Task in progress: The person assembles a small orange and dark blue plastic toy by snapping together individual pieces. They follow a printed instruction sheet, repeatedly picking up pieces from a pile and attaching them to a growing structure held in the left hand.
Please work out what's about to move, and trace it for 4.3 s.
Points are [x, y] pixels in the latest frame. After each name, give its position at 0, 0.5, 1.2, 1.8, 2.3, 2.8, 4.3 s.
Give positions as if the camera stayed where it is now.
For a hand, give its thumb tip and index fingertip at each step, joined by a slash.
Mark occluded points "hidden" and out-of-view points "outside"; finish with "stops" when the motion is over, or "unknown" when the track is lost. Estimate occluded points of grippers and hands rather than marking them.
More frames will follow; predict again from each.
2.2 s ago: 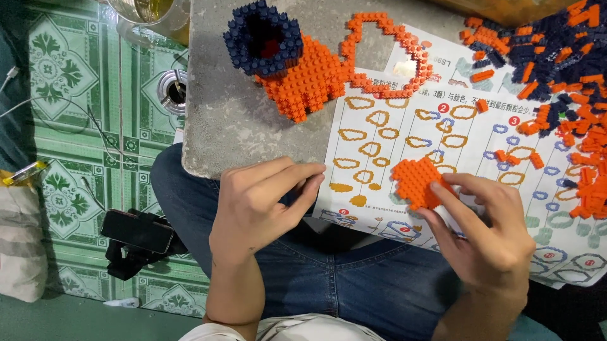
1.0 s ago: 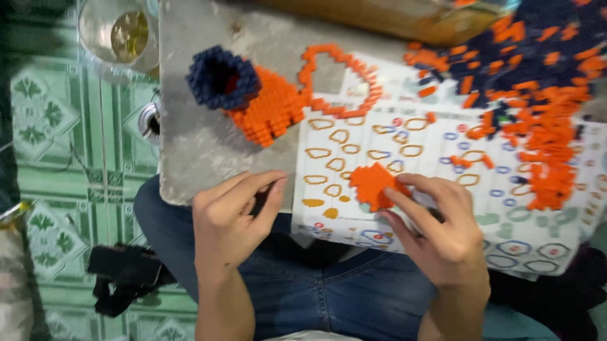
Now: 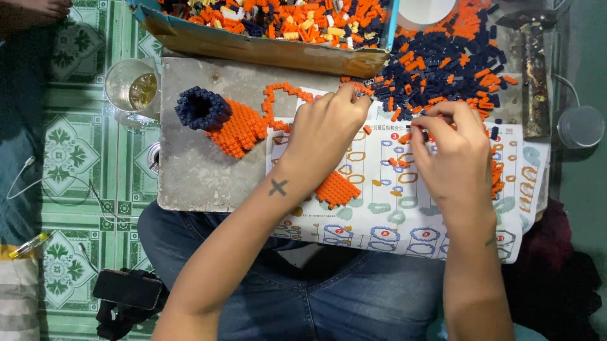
small orange brick strip: hidden hidden [371, 178] [370, 179] hidden hidden [384, 228]
left hand: [346, 106]/[355, 106] [358, 177]/[358, 171] [355, 181]/[361, 176] [357, 180]/[359, 177] [352, 180]/[353, 176] [354, 182]/[351, 182] [364, 230]/[369, 214]
right hand: [418, 128]/[414, 125] [383, 192]/[379, 177] [387, 190]/[385, 176] [377, 190]/[377, 176] [377, 192]/[374, 176] [379, 194]/[373, 178] [394, 245]/[398, 225]

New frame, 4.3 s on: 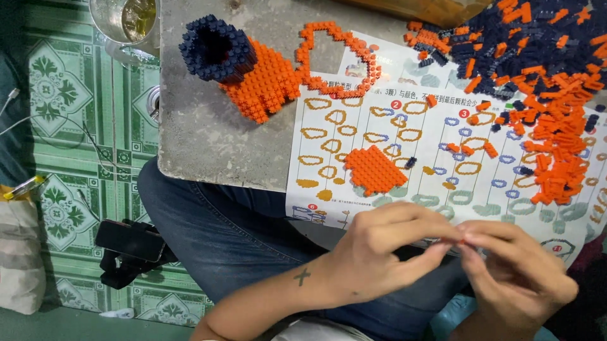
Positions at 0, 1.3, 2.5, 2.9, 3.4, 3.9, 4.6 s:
small orange brick strip: [459, 242] [387, 248] [371, 226] [366, 218] [357, 212] [370, 211] [374, 226]
tiny orange brick: hidden hidden hidden hidden hidden [506, 78] [398, 236]
left hand: [440, 249]/[455, 232] [389, 255]/[392, 240] [369, 231]/[370, 216] [367, 229]/[366, 208] [362, 224]/[361, 204] [370, 222]/[366, 201] [378, 236]/[375, 220]
right hand: [457, 256]/[469, 235] [398, 261]/[404, 249] [455, 151]/[461, 137] [514, 149]/[531, 133] [502, 135]/[508, 119] [503, 97]/[503, 83] [396, 242]/[405, 232]

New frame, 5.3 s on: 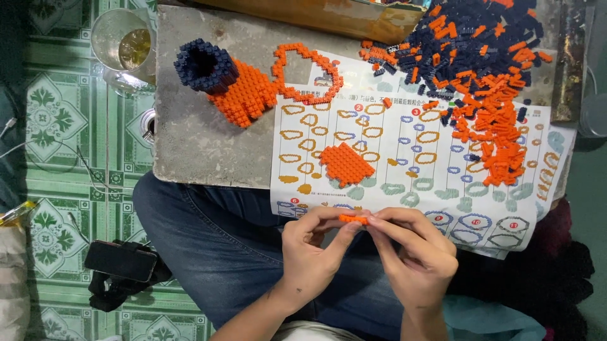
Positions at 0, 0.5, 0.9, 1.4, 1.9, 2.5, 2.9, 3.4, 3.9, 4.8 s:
flat orange brick plate: [346, 164] [346, 164] [345, 161] [352, 161] [350, 163] [347, 164] [366, 201] [367, 216] [365, 225] [269, 169]
small orange brick strip: [354, 219] [388, 195] [389, 161] [375, 168] hidden hidden hidden hidden hidden hidden
left hand: [358, 228]/[354, 215] [359, 202]/[345, 167] [349, 180]/[337, 141] [357, 175]/[356, 147] [352, 172]/[353, 146] [363, 177]/[354, 155] [381, 209]/[378, 197] [384, 225]/[378, 210] [383, 232]/[378, 217] [273, 186]/[260, 161]
right hand: [369, 227]/[373, 217] [393, 210]/[397, 192] [392, 176]/[394, 159] [377, 176]/[377, 168] [374, 174]/[376, 166] [369, 178]/[373, 172] [400, 221]/[404, 210] [402, 241]/[409, 225] [399, 239]/[404, 228] [328, 198]/[327, 180]

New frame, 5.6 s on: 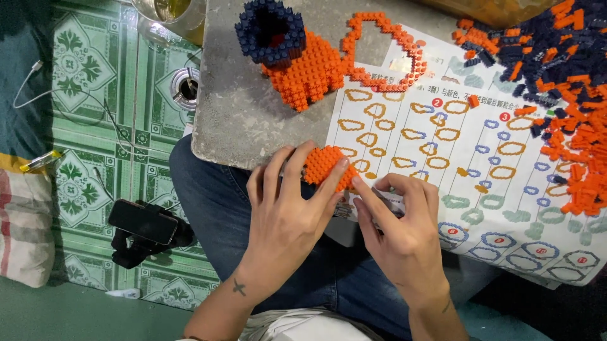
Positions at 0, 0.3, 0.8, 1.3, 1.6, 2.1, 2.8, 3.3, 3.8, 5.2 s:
flat orange brick plate: [328, 168] [347, 192] [353, 204] [346, 203] [346, 204] [346, 204] [350, 202] [427, 200] [441, 211] [441, 211]
left hand: [335, 192]/[342, 160] [354, 215]/[343, 188] [354, 230]/[344, 205] [346, 233]/[340, 204] [344, 232]/[337, 203] [342, 234]/[336, 203] [351, 232]/[343, 203] [426, 237]/[423, 206] [518, 94]/[522, 102] [516, 189]/[522, 172]
right hand: [360, 208]/[354, 180] [376, 216]/[377, 197] [378, 221]/[380, 213] [369, 222]/[375, 217] [368, 223]/[374, 218] [368, 225]/[372, 219] [375, 223]/[380, 216] [535, 176]/[544, 160] [586, 122]/[594, 110] [510, 182]/[519, 169]

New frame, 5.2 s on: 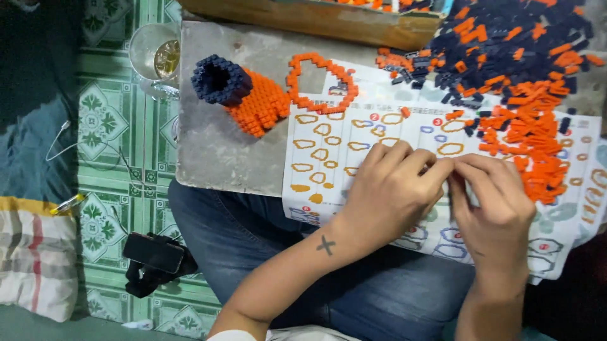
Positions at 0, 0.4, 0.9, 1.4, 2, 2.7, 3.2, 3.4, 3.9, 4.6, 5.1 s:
flat orange brick plate: [387, 207] [387, 207] [387, 207] [387, 207] [387, 207] [387, 207] [387, 207] [387, 207] [387, 207] [387, 207] [398, 216]
small orange brick strip: hidden [440, 167] [435, 168] [436, 173] [426, 168] [426, 168] [425, 169] [425, 169] [425, 169] [417, 174] [426, 200]
left hand: [441, 178]/[442, 163] [421, 169]/[421, 158] [420, 169]/[424, 159] [410, 163]/[416, 157] [413, 166]/[416, 159] [415, 167]/[417, 161] [415, 168]/[417, 161] [415, 168]/[417, 161] [415, 168]/[417, 162] [379, 216]/[357, 170] [387, 232]/[390, 200]
right hand: [453, 176]/[454, 162] [449, 176]/[449, 164] [449, 179]/[445, 166] [441, 182]/[441, 169] [437, 178]/[438, 164] [435, 181]/[437, 166] [436, 184]/[435, 166] [436, 183]/[435, 166] [436, 184]/[436, 167] [423, 185]/[426, 162] [429, 231]/[436, 208]

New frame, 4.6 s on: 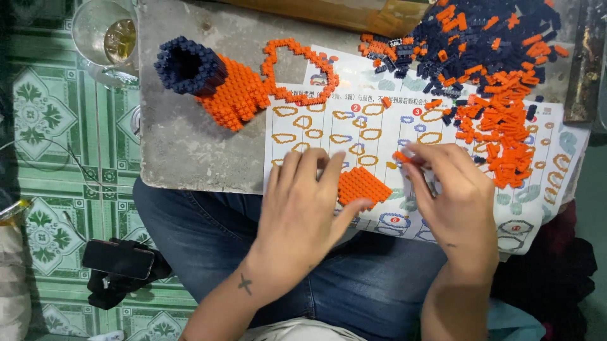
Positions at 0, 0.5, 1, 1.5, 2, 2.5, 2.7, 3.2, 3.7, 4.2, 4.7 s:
flat orange brick plate: [362, 188] [385, 202] [379, 188] [378, 176] [382, 175] [381, 175] [381, 174] [379, 174] [372, 184] [365, 187] [363, 184]
small orange brick strip: [401, 157] [408, 183] [415, 205] [408, 197] [405, 195] [405, 193] hidden hidden hidden hidden hidden
left hand: [367, 201]/[344, 155] [378, 217]/[381, 184] [385, 211]/[377, 175] [380, 207]/[373, 158] [382, 204]/[374, 158] [381, 202]/[375, 160] [380, 202]/[373, 161] [379, 203]/[376, 169] [381, 205]/[382, 187] [388, 211]/[377, 196] [385, 208]/[376, 193]
right hand: [407, 168]/[410, 144] [411, 213]/[417, 190] [416, 215]/[424, 196] [413, 207]/[417, 191] [409, 205]/[414, 189] [408, 202]/[416, 186] [407, 199]/[414, 186] [402, 199]/[410, 185] [392, 207]/[402, 194] [450, 173]/[457, 153] [472, 130]/[475, 113]

